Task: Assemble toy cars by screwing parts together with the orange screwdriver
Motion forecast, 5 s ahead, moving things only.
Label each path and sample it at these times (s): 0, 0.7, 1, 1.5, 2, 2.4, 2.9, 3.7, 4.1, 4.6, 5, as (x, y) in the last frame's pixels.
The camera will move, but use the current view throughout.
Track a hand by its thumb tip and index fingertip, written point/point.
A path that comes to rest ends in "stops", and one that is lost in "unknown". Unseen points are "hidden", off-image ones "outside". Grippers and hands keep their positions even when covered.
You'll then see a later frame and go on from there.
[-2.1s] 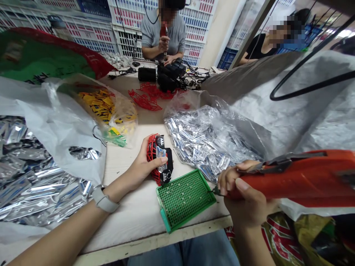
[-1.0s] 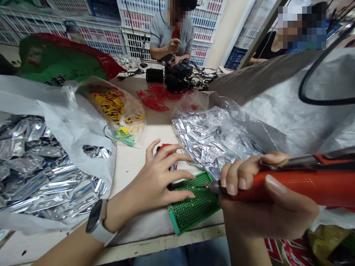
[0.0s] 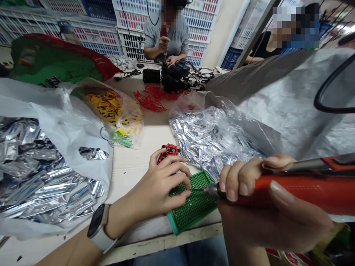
red and black toy car body: (169, 152) (169, 152) (169, 152) (166, 157) (164, 159) (166, 160) (168, 161) (166, 156) stops
orange electric screwdriver: (297, 189) (295, 186) (300, 181) (288, 156) (279, 162) (275, 162) (273, 164) (272, 155) stops
left hand: (189, 190)/(188, 190) (192, 190)/(189, 189) (188, 181)/(187, 172) (173, 162)/(159, 138) (161, 152)/(155, 140) (164, 154)/(156, 139) (165, 156)/(159, 140) (181, 165)/(177, 164) (178, 162)/(175, 163) (179, 163)/(178, 165) (177, 161)/(172, 138)
right hand: (273, 184)/(274, 166) (257, 183)/(261, 167) (272, 172)/(280, 155) (240, 156)/(247, 143) (248, 158)/(262, 142) (244, 160)/(260, 141) (252, 161)/(267, 142) (236, 153)/(244, 140) (236, 153)/(245, 139) (236, 154)/(246, 138) (237, 151)/(245, 138)

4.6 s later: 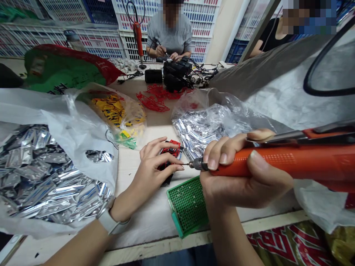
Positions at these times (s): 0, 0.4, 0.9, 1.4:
orange electric screwdriver: (283, 158) (284, 157) (281, 162) (276, 163)
left hand: (183, 165)/(182, 166) (180, 162)/(175, 138) (170, 146)/(165, 135) (171, 147)/(167, 137)

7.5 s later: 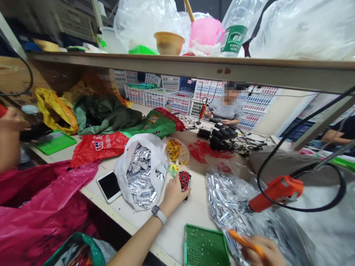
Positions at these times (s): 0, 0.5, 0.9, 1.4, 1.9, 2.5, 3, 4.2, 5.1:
red and black toy car body: (184, 183) (185, 197) (186, 211) (190, 211) (195, 214) (194, 228) (198, 227) (171, 239) (177, 247)
orange electric screwdriver: (275, 194) (275, 194) (275, 194) (275, 194) (275, 194) (275, 194) (275, 194) (267, 202) (273, 248)
yellow toy car hood: hidden (210, 203) (204, 203) (208, 204) (208, 199) (207, 210) (204, 200) (176, 214) (182, 220)
left hand: (188, 189)/(180, 173) (188, 215)/(180, 185) (185, 228)/(186, 194) (189, 226)/(190, 192) (193, 226)/(194, 194) (199, 209)/(196, 210) (194, 198)/(195, 198) (173, 213)/(170, 223) (179, 220)/(176, 227)

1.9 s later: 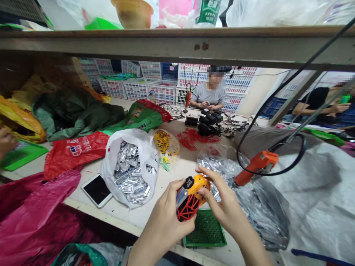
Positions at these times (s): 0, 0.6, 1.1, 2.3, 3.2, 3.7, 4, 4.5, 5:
red and black toy car body: (188, 200) (188, 214) (191, 213) (169, 227) (175, 233) stops
orange electric screwdriver: (255, 168) (255, 168) (255, 168) (251, 177) (258, 217) (249, 214) (241, 211) (238, 210) (247, 212)
yellow toy car hood: (199, 185) (198, 195) (195, 186) (171, 203) (178, 208) stops
left hand: (187, 211)/(186, 182) (191, 196)/(189, 196) (185, 187)/(186, 186) (168, 203)/(167, 212) (174, 208)/(173, 215) stops
right hand: (200, 189)/(198, 170) (199, 198)/(203, 175) (199, 195)/(195, 181) (249, 186)/(243, 180) (233, 213)/(234, 211) (224, 209)/(227, 209) (218, 208)/(222, 206) (218, 209)/(220, 206) (224, 207)/(229, 206)

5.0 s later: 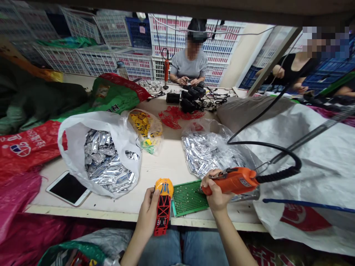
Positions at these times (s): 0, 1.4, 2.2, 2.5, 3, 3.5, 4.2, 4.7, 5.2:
orange electric screwdriver: (230, 183) (240, 186) (248, 198) (249, 197) (249, 197) (230, 184) (208, 180) (206, 185) (205, 188)
right hand: (208, 178)/(212, 176) (215, 181)/(218, 180) (220, 191)/(225, 190) (222, 191)/(227, 190) (223, 190)/(227, 190) (201, 180)/(205, 176) (186, 174)/(189, 174) (184, 179)/(188, 177) (182, 180)/(187, 179)

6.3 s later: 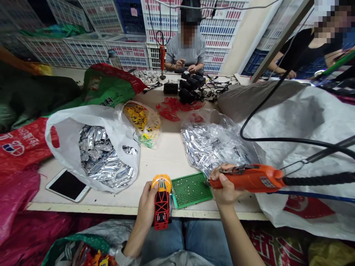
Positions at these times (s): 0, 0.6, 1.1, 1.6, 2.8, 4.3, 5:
orange electric screwdriver: (246, 179) (217, 186) (210, 187) (234, 190) (213, 187) (212, 191) (252, 185)
left hand: (159, 182)/(158, 188) (156, 183)/(157, 191) (155, 184)/(157, 188) (155, 185)/(157, 190) (156, 183)/(158, 188) (157, 183)/(154, 180) (157, 180)/(152, 172)
right hand: (220, 173)/(223, 171) (194, 186)/(194, 182) (188, 188)/(190, 184) (202, 189)/(206, 182) (182, 181)/(185, 178) (188, 190)/(189, 189) (216, 183)/(218, 177)

